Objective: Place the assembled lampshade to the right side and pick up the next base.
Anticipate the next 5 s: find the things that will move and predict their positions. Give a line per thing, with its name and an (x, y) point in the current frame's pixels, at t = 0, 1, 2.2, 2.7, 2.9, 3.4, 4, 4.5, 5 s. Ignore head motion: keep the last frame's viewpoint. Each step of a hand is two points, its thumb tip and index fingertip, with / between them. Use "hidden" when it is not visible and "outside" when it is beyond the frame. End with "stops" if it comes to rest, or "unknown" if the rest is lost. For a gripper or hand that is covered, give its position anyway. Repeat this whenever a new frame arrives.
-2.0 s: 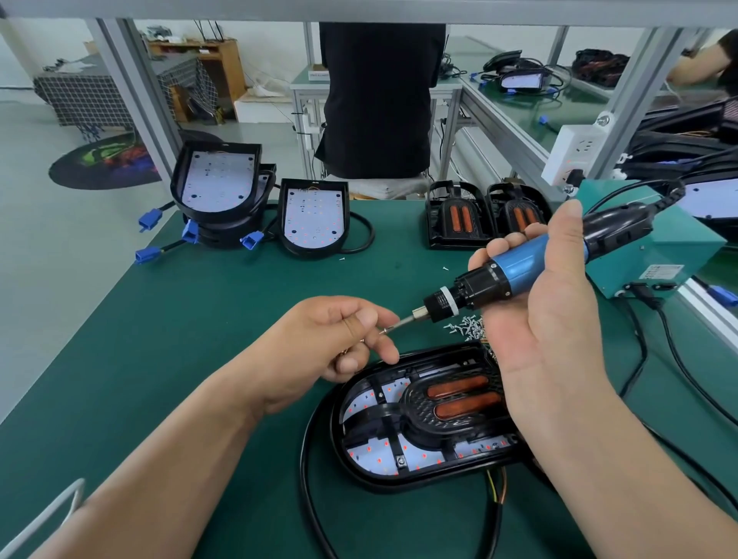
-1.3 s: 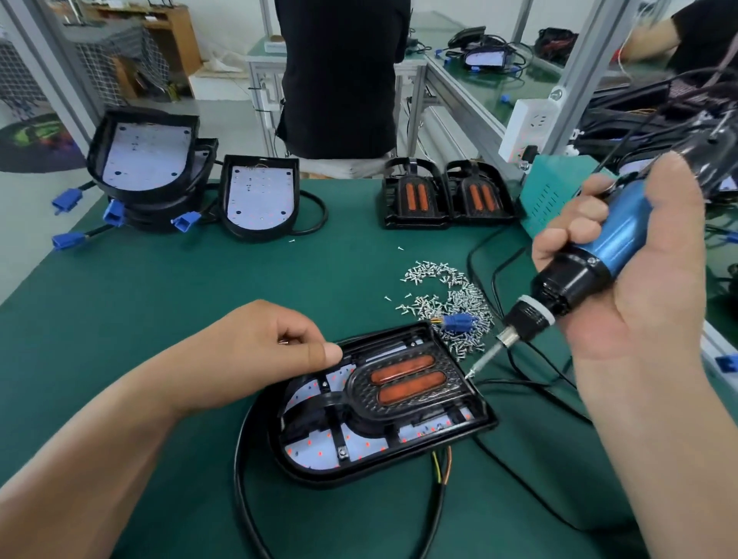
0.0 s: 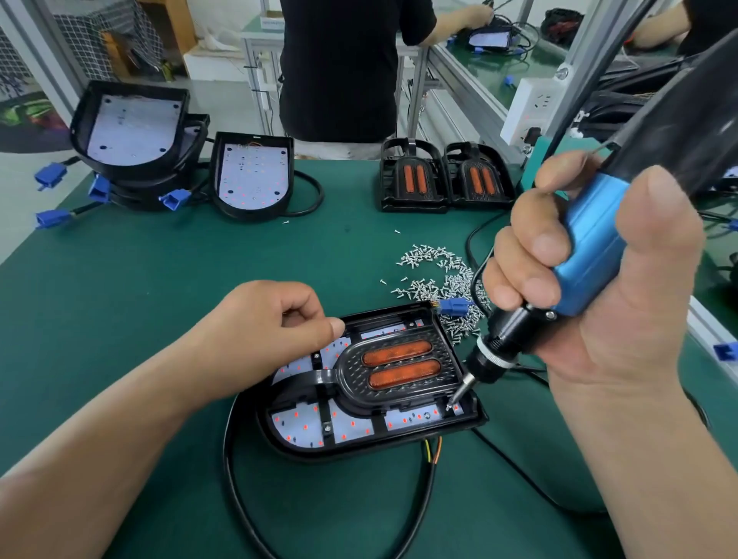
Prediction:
blue and black electric screwdriver: (594, 240) (580, 245) (567, 247) (535, 262) (525, 266) (531, 276) stops
assembled black lamp with orange strips: (369, 383) (372, 384) (369, 381) (364, 381) (364, 387) (359, 383) (366, 335) (368, 322) (352, 273)
left hand: (340, 326)/(313, 338) (344, 327)/(314, 334) (342, 328)/(320, 334) (346, 336)/(315, 330) (345, 341)/(310, 328) (339, 335)/(304, 331) (324, 308)/(312, 292) (320, 297)/(324, 296) (297, 267)/(296, 276)
right hand: (622, 173)/(527, 188) (586, 185)/(523, 211) (570, 189)/(540, 226) (510, 255)/(542, 264) (498, 271)/(537, 271) (414, 312)/(391, 302) (435, 244)/(435, 255) (462, 228)/(453, 245) (402, 242)/(375, 237)

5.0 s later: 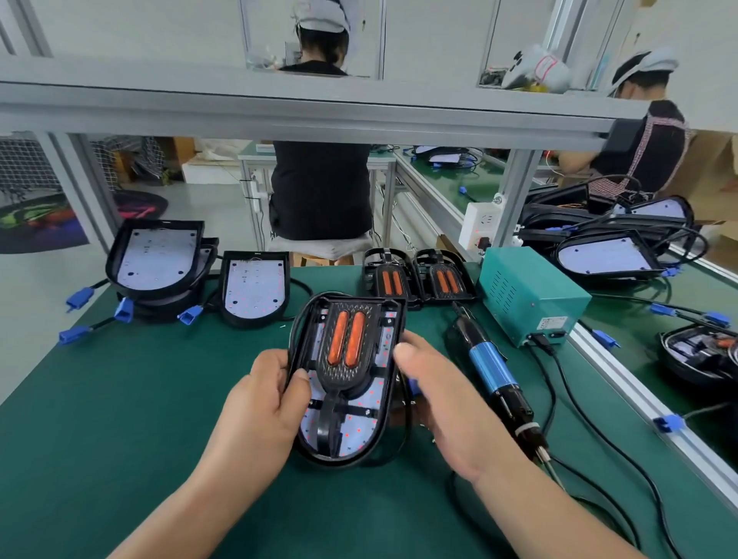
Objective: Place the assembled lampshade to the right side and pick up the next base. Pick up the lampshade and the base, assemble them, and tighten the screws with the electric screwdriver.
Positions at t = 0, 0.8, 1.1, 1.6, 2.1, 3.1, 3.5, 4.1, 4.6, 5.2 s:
assembled black lamp with orange strips: (346, 378) (494, 330) outside outside outside outside hidden hidden hidden hidden
black lamp base with white LED board: (157, 258) (157, 258) (157, 258) (157, 258) (157, 258) (157, 258) (157, 258) (157, 258) (147, 256) (160, 237)
left hand: (298, 373)/(298, 381) (287, 376)/(309, 382) (284, 386)/(302, 383) (291, 395)/(311, 401) (285, 386)/(302, 382) (285, 385)/(304, 379) (288, 383)/(307, 372) (259, 381)/(273, 359) (254, 383)/(271, 358) (247, 371)/(263, 358)
right hand: (385, 347)/(363, 344) (525, 350)/(512, 307) outside outside outside outside (580, 338)/(578, 350) (249, 280)/(252, 292) (188, 275)/(182, 275) (203, 288)/(198, 277)

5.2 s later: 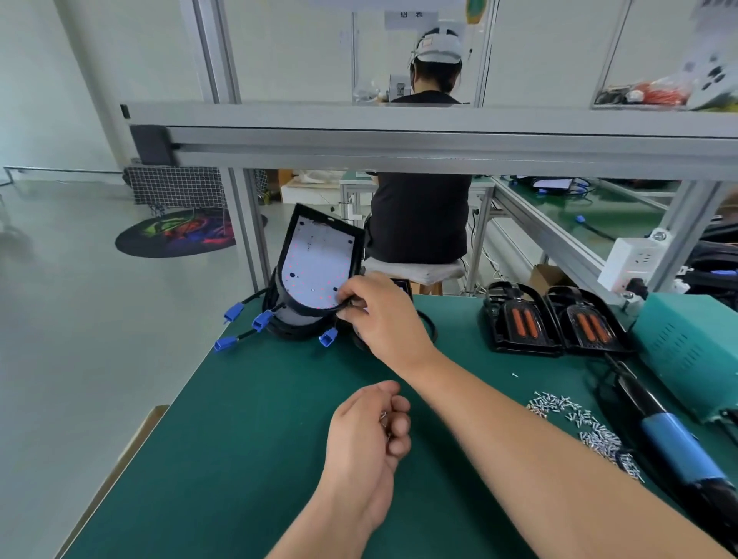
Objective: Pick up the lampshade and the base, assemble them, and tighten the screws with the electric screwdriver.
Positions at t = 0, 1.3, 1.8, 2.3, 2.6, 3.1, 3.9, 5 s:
black lamp base with white LED board: (317, 263) (426, 471) (443, 530) outside outside outside outside outside
black lampshade with orange strips: (521, 319) (521, 319) (519, 317) (514, 317) (512, 309) (497, 474) outside outside
left hand: (386, 405)/(399, 393) (416, 428)/(379, 443) (431, 471)/(405, 476) (458, 501)/(418, 505) (469, 485)/(414, 497) (455, 490)/(441, 499) (462, 494)/(424, 510) (443, 444)/(453, 468)
right hand: (343, 313)/(340, 302) outside/(424, 548) (527, 308)/(546, 310) (512, 320)/(536, 320) (518, 327)/(535, 320) (552, 525)/(513, 441) outside/(475, 557) (654, 461)/(701, 462)

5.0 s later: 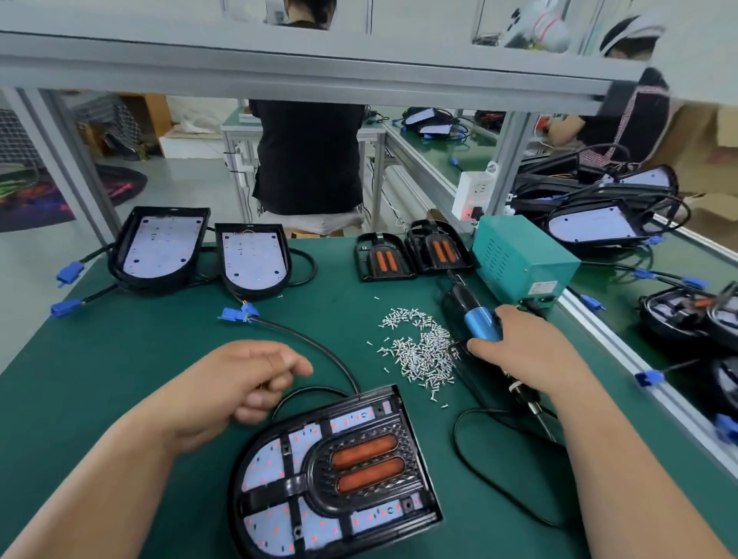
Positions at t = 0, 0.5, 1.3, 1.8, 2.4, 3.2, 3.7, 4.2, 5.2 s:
blue and black electric screwdriver: (484, 327) (502, 288) (471, 284) (453, 290) (450, 292) (439, 290) (458, 294) (496, 286) (457, 297)
small silver screw: hidden hidden (336, 361) (339, 360) (337, 360) (340, 372) (347, 362) (382, 383) (372, 403)
left hand: (295, 359)/(307, 377) (292, 336)/(302, 343) (329, 367)/(340, 361) (334, 371)/(339, 361) (331, 370)/(339, 362) (329, 380)/(333, 370) (327, 361)/(334, 379) (346, 396)/(339, 405) (344, 399)/(334, 413)
right hand: (468, 343)/(498, 337) (492, 279)/(477, 287) (458, 249)/(459, 255) (440, 257)/(441, 258) (439, 258)/(439, 259) (423, 258)/(423, 262) (455, 258)/(445, 271) (498, 245)/(480, 251) (446, 260)/(431, 258)

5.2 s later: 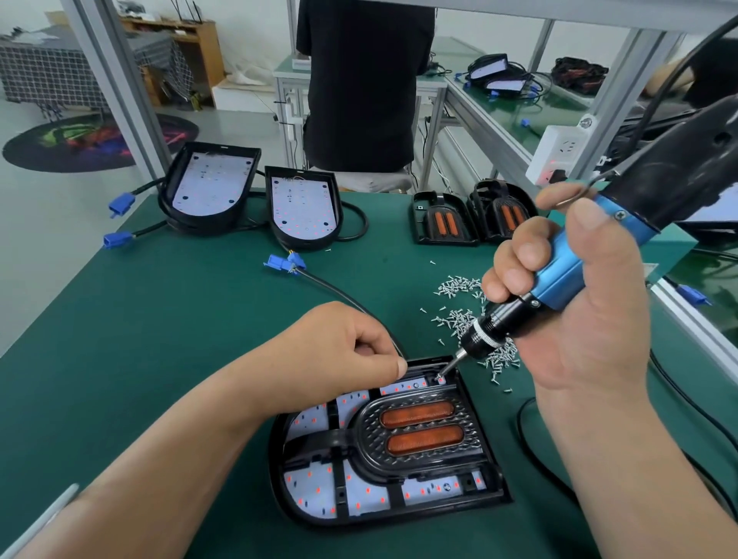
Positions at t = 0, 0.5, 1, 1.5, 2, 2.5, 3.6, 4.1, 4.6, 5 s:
blue and black electric screwdriver: (577, 259) (539, 257) (512, 246) (543, 249) (550, 259) (550, 262) (551, 251) (541, 249) stops
black lamp base with white LED board: (387, 444) (392, 447) (394, 447) (395, 446) (396, 456) stops
small silver screw: (439, 377) (433, 386) (427, 388) hidden hidden hidden hidden hidden hidden hidden
left hand: (398, 367)/(385, 380) (405, 374)/(383, 388) (404, 376)/(385, 388) (406, 377)/(384, 387) (357, 338)/(377, 331) (322, 287)/(334, 270) (376, 315)/(377, 320) (388, 337)/(395, 326) stops
right hand: (562, 211)/(538, 208) (490, 230)/(469, 216) (454, 250)/(467, 244) (503, 235)/(476, 207) (545, 213)/(530, 214) (545, 220)/(537, 220) (547, 210)/(539, 210) (535, 204)/(527, 205) stops

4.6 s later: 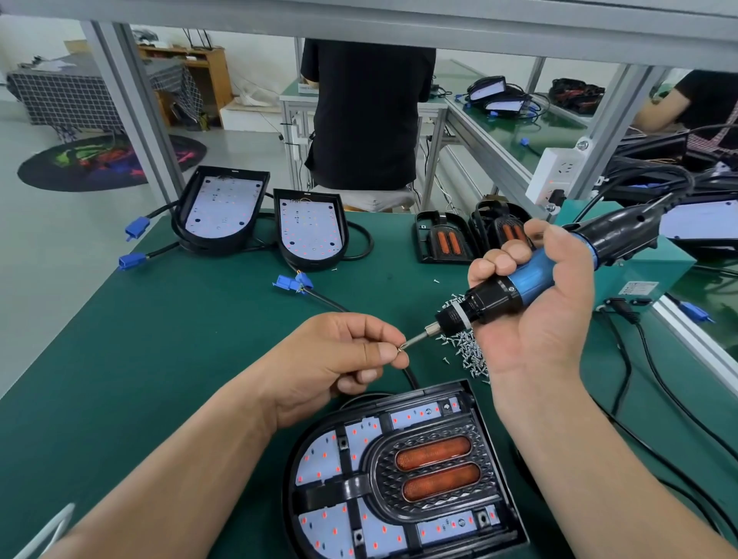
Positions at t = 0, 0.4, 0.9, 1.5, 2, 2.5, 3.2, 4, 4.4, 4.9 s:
blue and black electric screwdriver: (540, 274) (539, 276) (525, 276) (535, 284) (531, 283) (464, 295) (438, 306) (394, 313) (510, 280) (554, 279)
black lamp base with white LED board: (404, 476) (404, 476) (404, 476) (404, 476) (404, 475) (407, 467) (410, 470) (406, 474) (422, 448) (420, 458)
small silver screw: (400, 349) (400, 352) (398, 359) (397, 362) (375, 403) (348, 429) (330, 446) hidden hidden hidden
left hand: (391, 357)/(398, 349) (395, 360)/(399, 348) (392, 359)/(401, 351) (383, 339)/(394, 358) (349, 413)/(356, 411) (346, 402)/(347, 412) (349, 402)/(350, 412) (355, 407)/(336, 427) (363, 385)/(365, 397) (363, 340)/(379, 340)
right hand: (533, 231)/(526, 231) (532, 233)/(524, 234) (519, 232)/(513, 239) (530, 238)/(521, 248) (526, 232)/(509, 233) (438, 253)/(427, 248) (408, 273)/(401, 263) (338, 324)/(325, 283) (491, 234)/(480, 222) (553, 235)/(538, 223)

